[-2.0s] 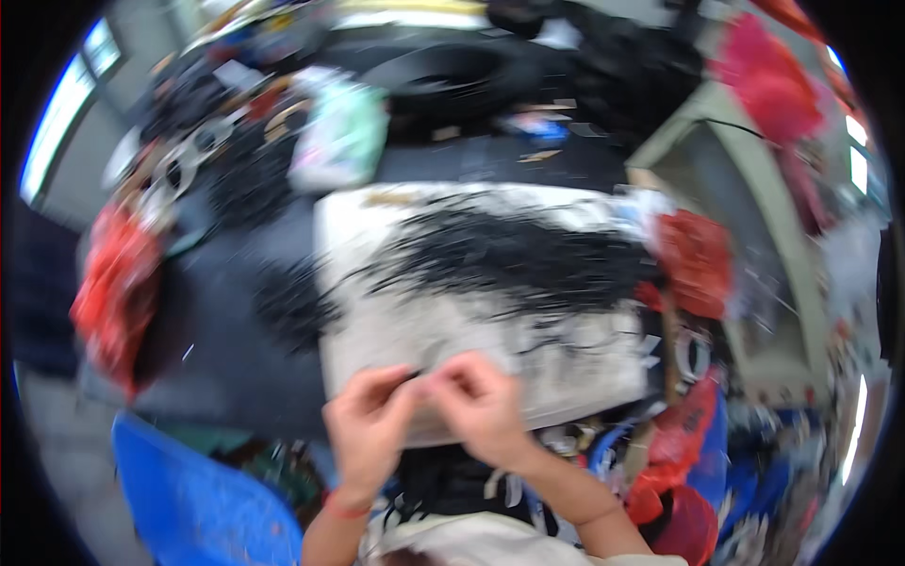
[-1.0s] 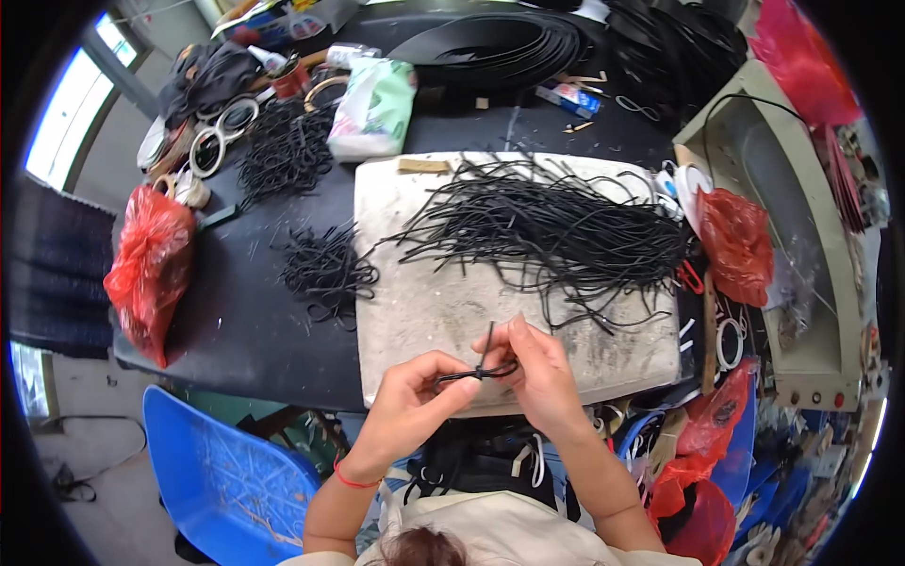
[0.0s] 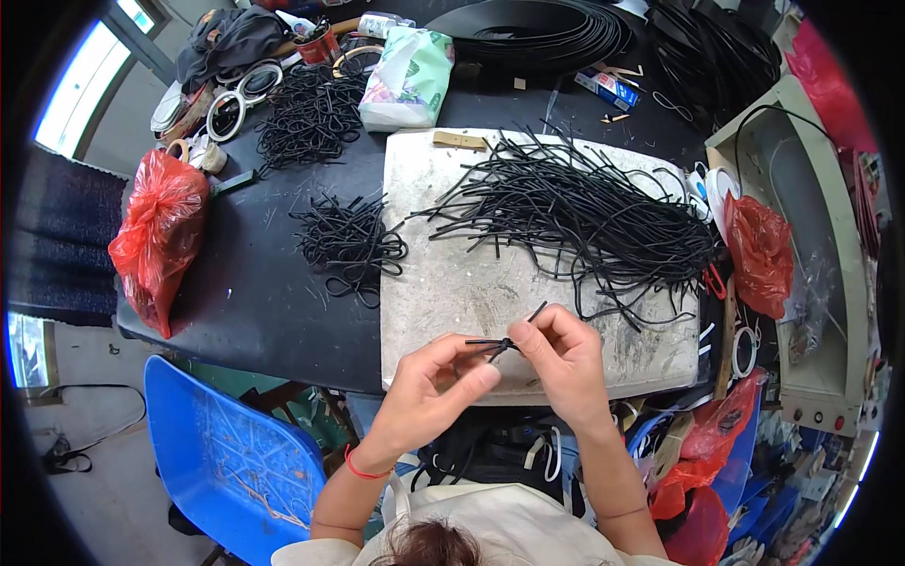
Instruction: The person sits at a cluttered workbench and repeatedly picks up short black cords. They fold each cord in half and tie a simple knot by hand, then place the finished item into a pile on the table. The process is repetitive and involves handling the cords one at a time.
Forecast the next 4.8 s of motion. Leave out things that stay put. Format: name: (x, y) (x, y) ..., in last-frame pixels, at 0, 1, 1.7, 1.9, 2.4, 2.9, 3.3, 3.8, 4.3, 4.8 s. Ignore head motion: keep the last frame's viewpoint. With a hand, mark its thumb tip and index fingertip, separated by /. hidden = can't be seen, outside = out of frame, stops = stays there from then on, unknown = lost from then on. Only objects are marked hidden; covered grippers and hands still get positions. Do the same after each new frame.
short black cord: (505, 342) (491, 327) (499, 350) (503, 350) (507, 348) (510, 342) (503, 359) (517, 467) (535, 461) (500, 441)
left hand: (486, 360)/(494, 349) (476, 330)/(495, 319) (501, 352)/(509, 355) (501, 349)/(509, 354) (503, 352)/(516, 338) (500, 349)/(507, 344) (495, 373)/(489, 363) (519, 491)/(520, 478) (526, 475)/(524, 462) (448, 433)/(494, 419)
right hand: (515, 326)/(523, 343) (516, 371)/(525, 359) (513, 337)/(511, 330) (518, 331)/(518, 326) (522, 315)/(522, 308) (523, 333)/(523, 333) (536, 338)/(524, 357) (529, 460)/(530, 464) (557, 452)/(557, 461) (588, 413)/(516, 416)

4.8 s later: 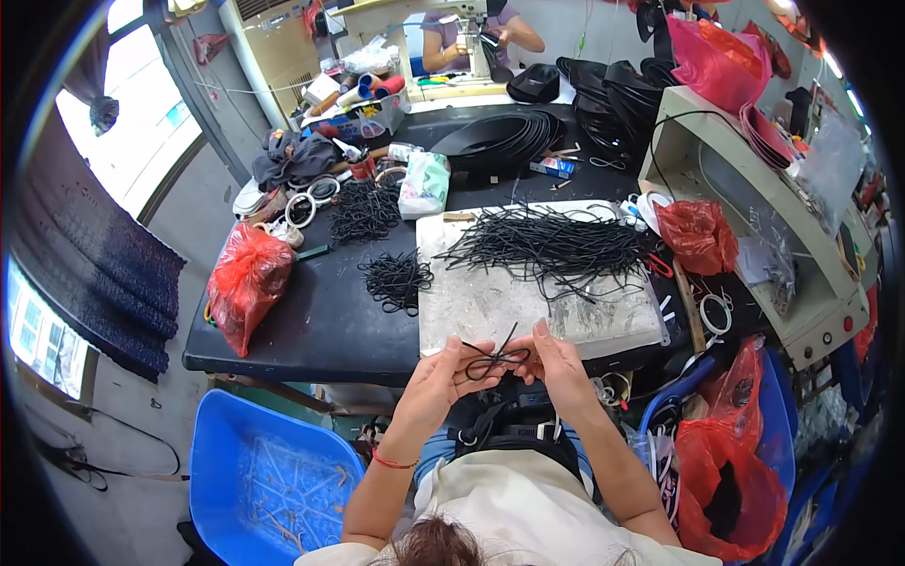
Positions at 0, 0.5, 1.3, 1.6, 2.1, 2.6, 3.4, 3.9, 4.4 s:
short black cord: (495, 358) (495, 351) (493, 357) (496, 357) (488, 344) (482, 335) (432, 303) hidden hidden
left hand: (458, 341)/(490, 345) (487, 355)/(492, 347) (490, 359)/(496, 367) (493, 363)/(497, 364) (481, 344)/(486, 354) (471, 334)/(480, 340) (427, 306)/(432, 304) (509, 303)/(516, 282) (486, 313)/(498, 316)
right hand: (543, 321)/(507, 352) (504, 342)/(504, 351) (501, 353)/(504, 357) (504, 347)/(502, 356) (496, 352)/(494, 348) (499, 338)/(491, 342) (525, 302)/(524, 299) (530, 304)/(526, 286) (507, 312)/(502, 292)

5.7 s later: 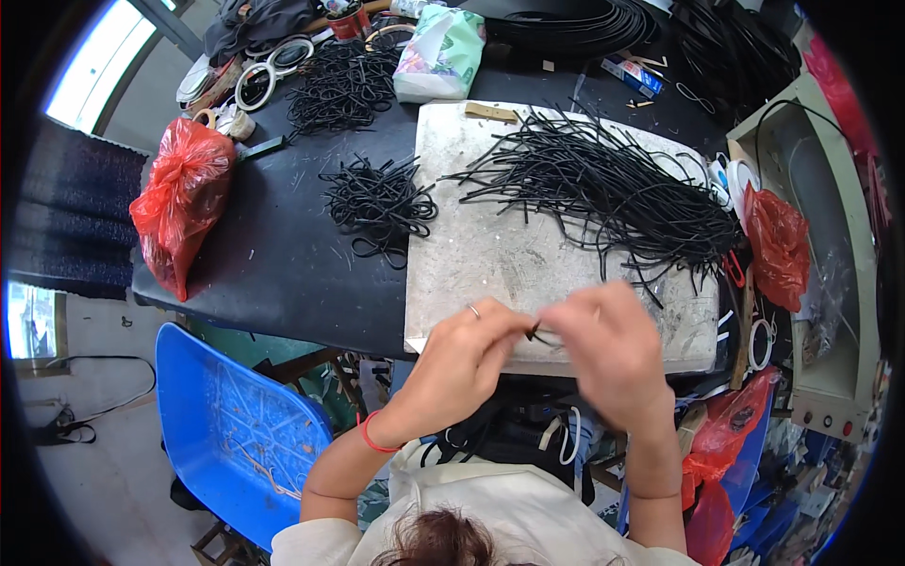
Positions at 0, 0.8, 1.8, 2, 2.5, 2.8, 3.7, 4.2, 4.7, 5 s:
short black cord: (533, 331) (523, 304) (536, 346) (529, 344) (531, 343) (531, 326) (526, 322) (539, 302) (526, 310) (536, 321)
left hand: (513, 330)/(520, 324) (510, 314)/(513, 296) (531, 360)/(528, 342) (526, 359)/(520, 346) (529, 357)/(530, 350) (523, 340)/(527, 331) (518, 333)/(521, 330) (532, 317)/(527, 296) (526, 313)/(537, 317) (528, 324)/(536, 330)
right hand: (570, 334)/(555, 315) (528, 327)/(531, 323) (543, 309)/(544, 307) (545, 308)/(543, 313) (541, 311)/(550, 337) (546, 301)/(545, 314) (543, 313)/(532, 320) (561, 278)/(551, 303) (547, 289)/(531, 282) (554, 289)/(532, 300)

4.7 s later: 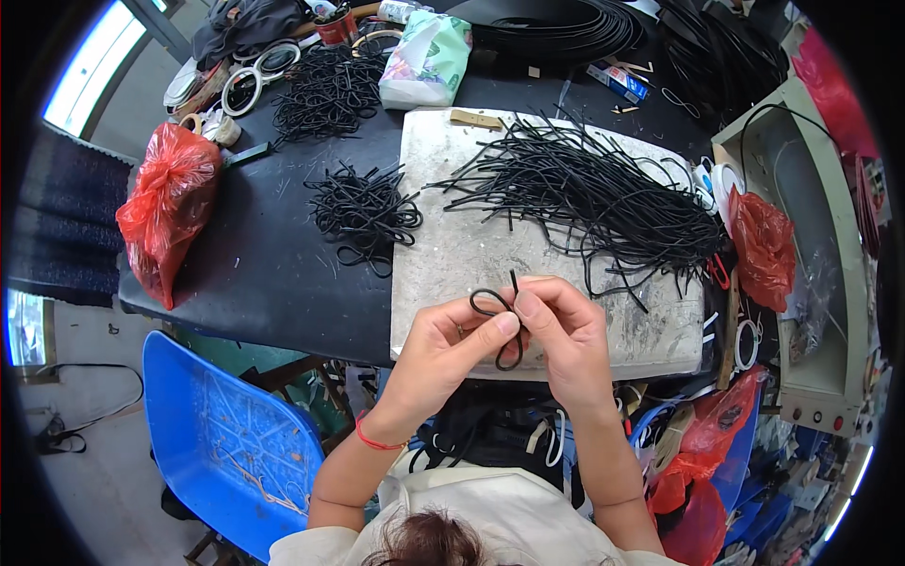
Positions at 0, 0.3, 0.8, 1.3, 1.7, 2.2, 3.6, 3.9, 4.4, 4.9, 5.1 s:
short black cord: (512, 317) (521, 327) (521, 316) (517, 308) (395, 237) hidden hidden hidden hidden hidden hidden
short black cord: hidden hidden hidden hidden hidden hidden (489, 279) (482, 282) (500, 298) (518, 314) (506, 299)
left hand: (511, 319)/(522, 323) (514, 330)/(522, 336) (511, 322)/(516, 308) (489, 306)/(510, 299) (398, 256)/(388, 240) (514, 297)/(529, 270) (480, 291)/(497, 280) (473, 286)/(486, 281) (493, 306)/(507, 309) (502, 330)/(513, 317) (492, 312)/(503, 293)
right hand: (532, 295)/(516, 289) (539, 295)/(517, 307) (531, 299)/(529, 309) (555, 291)/(525, 308) (572, 259)/(574, 255) (574, 222)/(583, 211) (515, 303)/(510, 285) (511, 313)/(507, 293) (521, 316)/(515, 295) (544, 312)/(535, 300) (527, 331)/(516, 313)

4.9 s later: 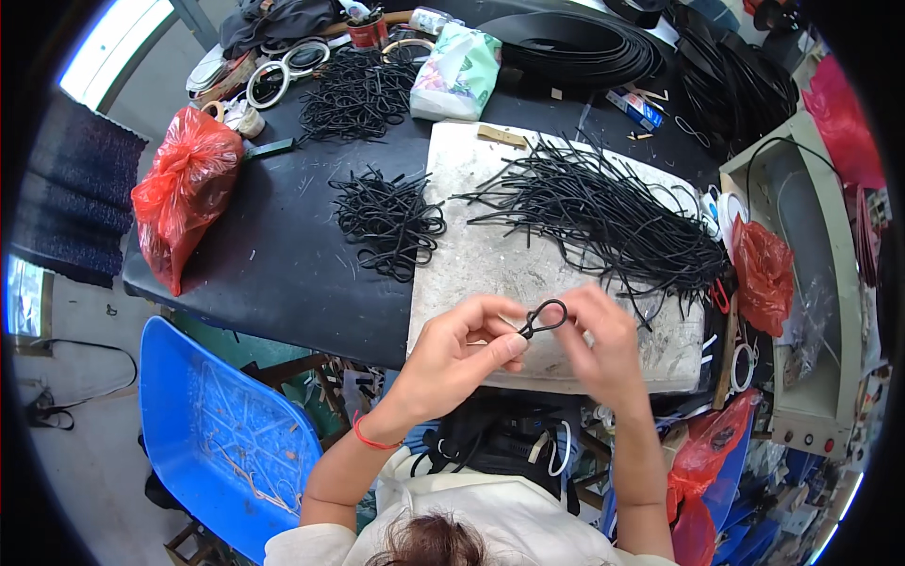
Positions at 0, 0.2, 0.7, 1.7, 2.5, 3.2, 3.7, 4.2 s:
short black cord: (530, 325) (518, 311) (520, 308) (512, 313) (531, 340) (534, 347) (520, 316) (516, 329)
left hand: (515, 340)/(525, 328) (506, 323)/(516, 305) (509, 322)/(510, 303) (503, 325)/(505, 310) (526, 353)/(526, 323) (530, 356)/(530, 360) (513, 337)/(517, 340) (512, 333)/(513, 342)
right hand: (554, 325)/(547, 312) (536, 342)/(528, 325) (524, 324)/(526, 324) (513, 324)/(527, 319) (545, 309)/(543, 310) (543, 321)/(553, 347) (550, 303)/(546, 311) (531, 348)/(522, 332)

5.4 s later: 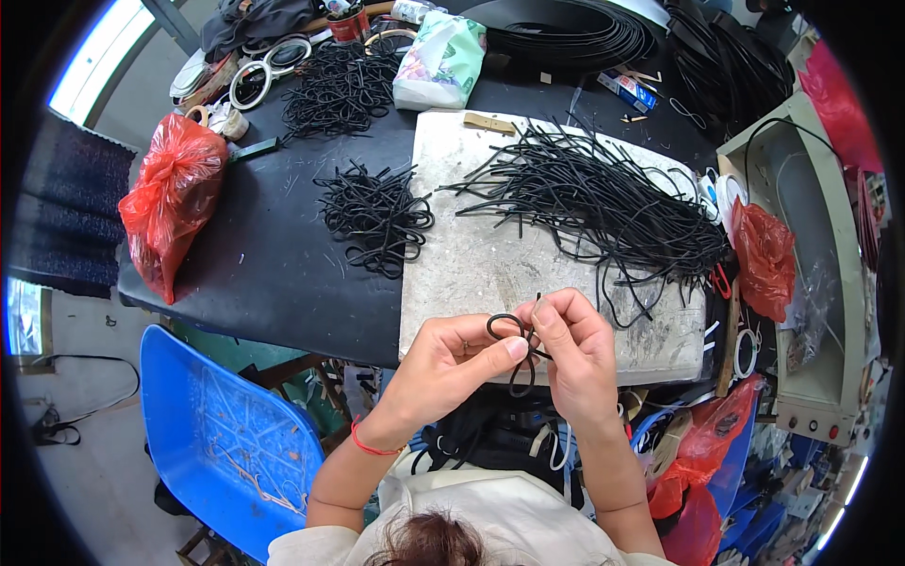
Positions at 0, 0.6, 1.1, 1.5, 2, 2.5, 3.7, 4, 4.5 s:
short black cord: (527, 344) (522, 325) (526, 329) (510, 320) (403, 247) hidden hidden hidden hidden
short black cord: hidden hidden hidden hidden hidden (517, 289) (476, 316) (499, 301) (508, 315)
left hand: (518, 345)/(527, 345) (509, 333)/(514, 321) (518, 343)/(518, 338) (501, 334)/(506, 327) (408, 264)/(398, 259) (494, 296)/(497, 263) (463, 285)/(478, 289) (491, 307)/(504, 312) (493, 321)/(509, 296)
right hand: (544, 308)/(531, 313) (533, 317)/(531, 322) (534, 314)/(538, 329) (553, 302)/(529, 318) (560, 274)/(563, 259) (540, 293)/(535, 273) (526, 312)/(524, 296) (525, 315)/(524, 293) (531, 324)/(522, 309)

